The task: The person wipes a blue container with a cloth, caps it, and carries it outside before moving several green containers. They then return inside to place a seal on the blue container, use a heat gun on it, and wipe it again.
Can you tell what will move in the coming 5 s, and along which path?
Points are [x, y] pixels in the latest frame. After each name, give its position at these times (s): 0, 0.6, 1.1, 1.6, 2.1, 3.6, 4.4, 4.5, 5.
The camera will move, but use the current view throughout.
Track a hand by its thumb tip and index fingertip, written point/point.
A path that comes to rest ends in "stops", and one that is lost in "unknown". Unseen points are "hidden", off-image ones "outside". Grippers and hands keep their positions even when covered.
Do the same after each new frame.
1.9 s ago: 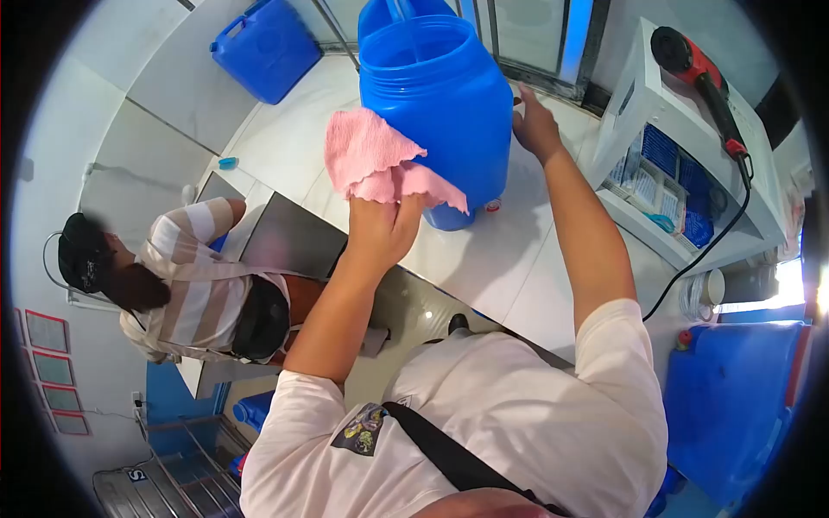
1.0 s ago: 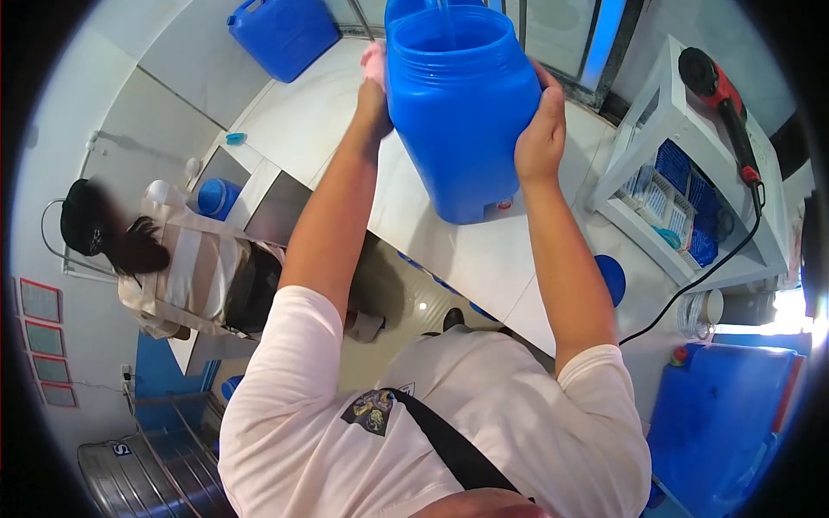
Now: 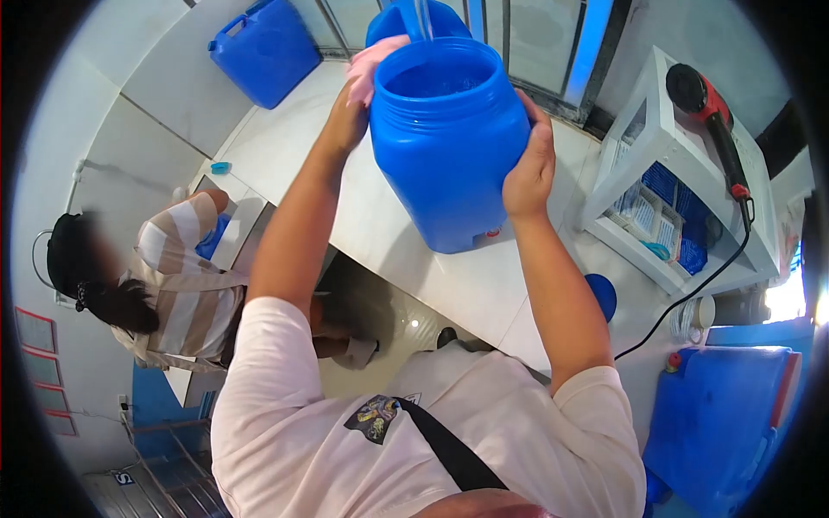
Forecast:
blue plastic water container: [449, 136] [448, 137] [448, 137] [449, 142] hidden [454, 138] [447, 137] [458, 151] [447, 145]
pink cloth: [370, 66] [422, 255] [554, 189] [530, 125] [502, 68] [512, 195] [473, 135] [422, 190] [520, 102]
left hand: [391, 83]/[416, 65] [449, 280]/[447, 238] [430, 252]/[423, 194] [428, 177]/[368, 112] unknown
right hand: [545, 127]/[519, 96] [525, 204]/[528, 169] [578, 189]/[587, 165] [516, 145]/[499, 149] [527, 72]/[489, 61] [518, 180]/[508, 163] [453, 175]/[462, 139] [429, 220]/[408, 202] [524, 86]/[507, 67]

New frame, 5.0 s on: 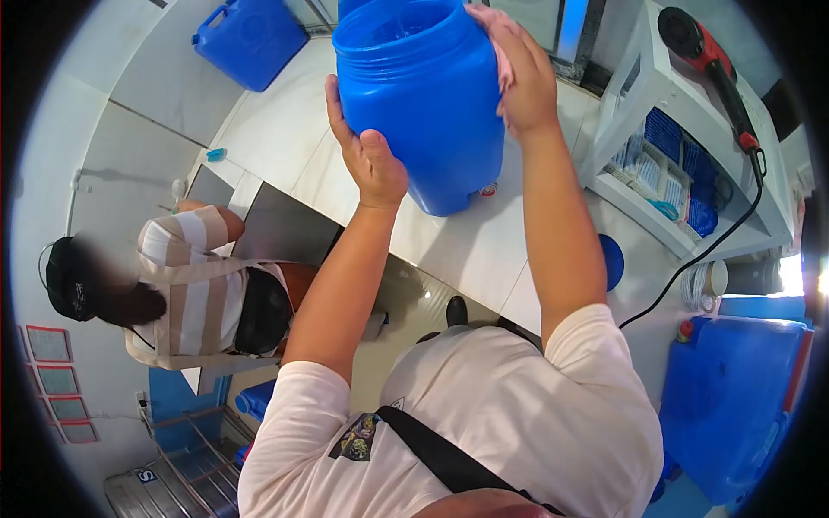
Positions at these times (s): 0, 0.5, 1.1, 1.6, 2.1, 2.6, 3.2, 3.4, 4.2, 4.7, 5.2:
blue plastic water container: [421, 97] [424, 89] [430, 93] [430, 94] [427, 99] [432, 111] stops
pink cloth: [500, 49] [489, 139] [505, 125] [518, 120] [533, 115] [800, 202] [776, 175] stops
round blue screw cap: [609, 260] [609, 260] [609, 260] [609, 260] [609, 260] [622, 288] [569, 291] [450, 267] [423, 1] [413, 3] [413, 6]
orange valve handle: [517, 87] [517, 87] [517, 87] [508, 67] [514, 84] [520, 102] stops
left hand: [369, 137]/[331, 84] [372, 136]/[332, 86] [377, 139]/[336, 88] [377, 142]/[337, 89] [420, 163]/[356, 127] [592, 316]/[618, 265] [528, 320]/[538, 249] [392, 279]/[363, 172] [462, 34]/outside [469, 35]/outside [480, 45]/outside
right hand: [501, 31]/[483, 16] [496, 132]/[509, 96] [512, 96]/[491, 98] [497, 73]/[496, 64] [527, 87]/[526, 94] unknown

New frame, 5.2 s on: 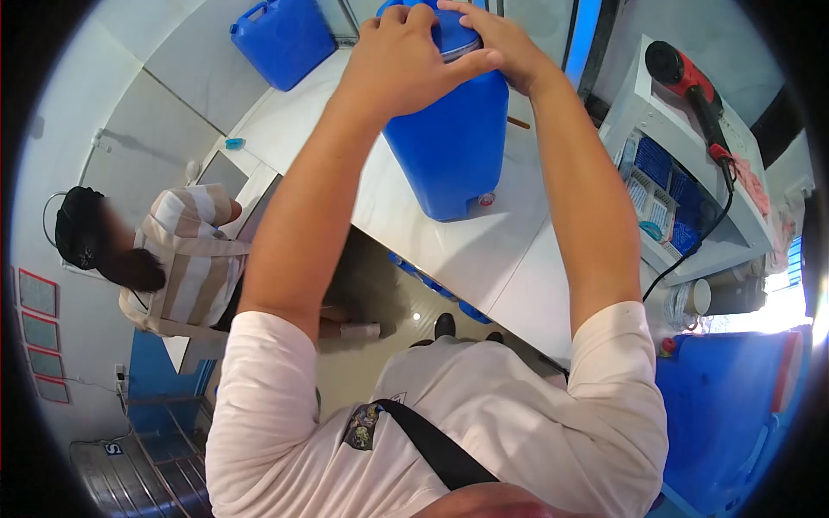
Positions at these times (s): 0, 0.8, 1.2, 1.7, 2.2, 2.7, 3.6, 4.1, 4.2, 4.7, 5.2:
blue plastic water container: [448, 124] [448, 124] [448, 124] [448, 124] [448, 124] [448, 124] [439, 95] [451, 182] [441, 234] [489, 430] [519, 440]
round blue screw cap: [440, 28] [410, 40] [407, 39] [430, 37] [429, 42] [450, 34] [433, 47] [470, 147] [478, 250] [519, 473] [539, 451]
left hand: [486, 62]/[434, 13] [386, 67]/[390, 6] [413, 82]/outside [447, 68]/outside [431, 79]/[462, 15] [481, 67]/[446, 13] [405, 10]/outside [409, 29]/[412, 36] [369, 43]/[376, 53] [431, 446]/[437, 426] [507, 441]/[510, 427]
right hand: [461, 17]/[444, 9] [463, 24]/[439, 6] [454, 17]/[454, 14] [468, 8]/[455, 5] [470, 20]/[473, 12] [451, 18]/[432, 20] [505, 45]/[483, 39] [495, 254]/[515, 238] [491, 314]/[519, 284] [520, 394]/[523, 379] outside

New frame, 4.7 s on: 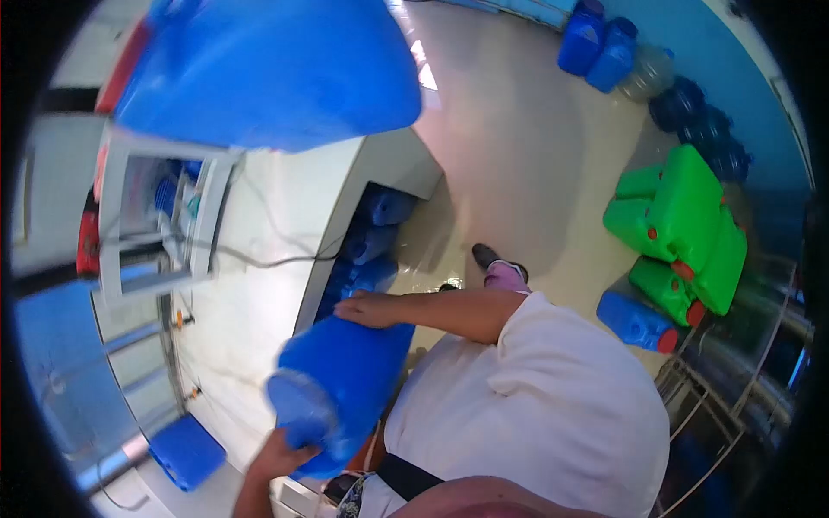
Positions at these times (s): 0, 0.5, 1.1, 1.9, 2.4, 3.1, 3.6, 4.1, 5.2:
blue plastic water container: [337, 382] [497, 228] [569, 53] [544, 43] [533, 26] outside outside hidden hidden
round blue screw cap: [301, 407] [508, 202] [567, 34] [553, 20] [526, 6] outside outside hidden hidden
left hand: [318, 451]/[316, 436] [497, 244]/[484, 240] [527, 69]/[522, 68] [432, 12]/[426, 16] [382, 18]/[377, 27] [270, 0]/[268, 5] [266, 10]/[265, 18] [264, 15]/[264, 24] [237, 112]/[240, 113]
right hand: [342, 319]/[338, 310] [653, 279]/[654, 277] [616, 214]/[616, 218] [548, 34]/[558, 37] [532, 17]/[537, 20] outside outside unknown

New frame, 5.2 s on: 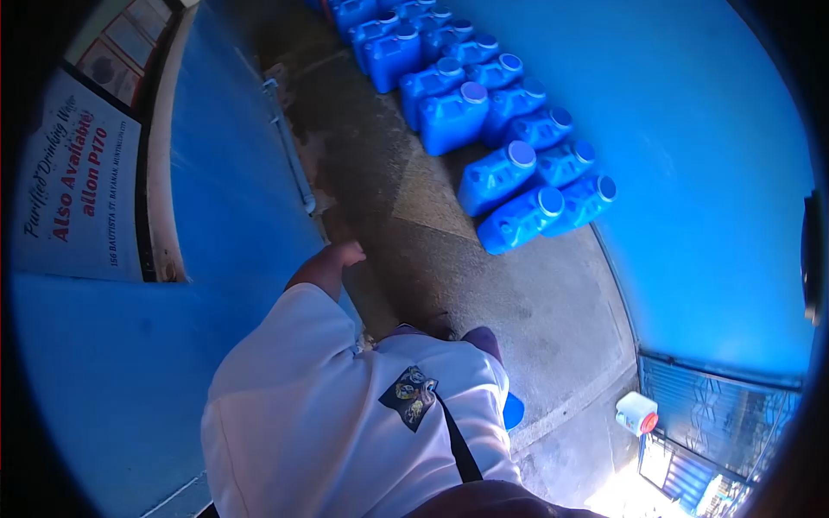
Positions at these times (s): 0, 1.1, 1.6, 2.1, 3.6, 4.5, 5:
blue plastic water container: hidden [392, 111] [340, 42] [313, 9] outside outside outside
round blue screw cap: hidden [388, 100] [334, 35] [313, 1] outside outside outside
left hand: [364, 256]/[357, 260] [266, 90]/[267, 96] [248, 32]/[249, 38] [250, 13]/[250, 16] outside outside outside

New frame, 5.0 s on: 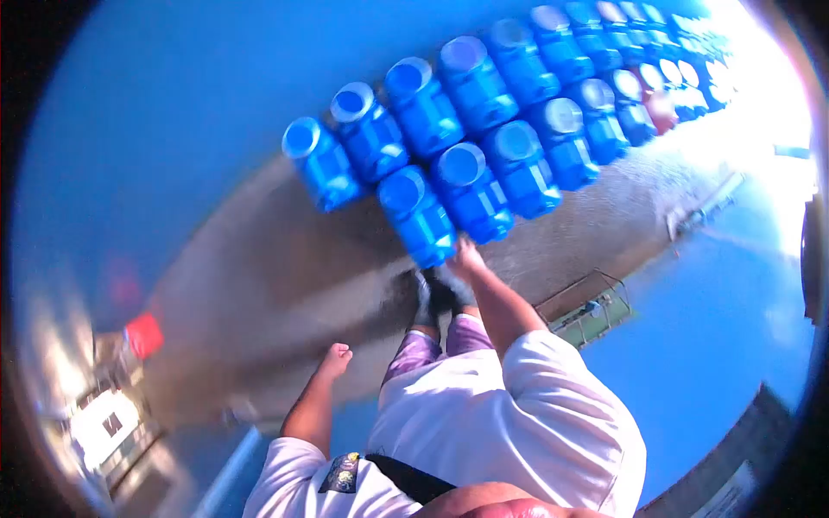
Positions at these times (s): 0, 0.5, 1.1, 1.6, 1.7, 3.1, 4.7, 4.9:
left hand: [352, 352]/[347, 348] [592, 165]/[585, 152] [641, 188]/[631, 180] [761, 149]/[758, 145] [763, 148]/[760, 144] [777, 108]/[775, 106] unknown
right hand: [448, 260]/[459, 241] [588, 333]/[587, 332] [694, 274]/[690, 274] [724, 248]/[721, 250] [719, 245]/[716, 246] [776, 155]/[774, 157] [798, 191]/[797, 193] [802, 203]/[800, 202]

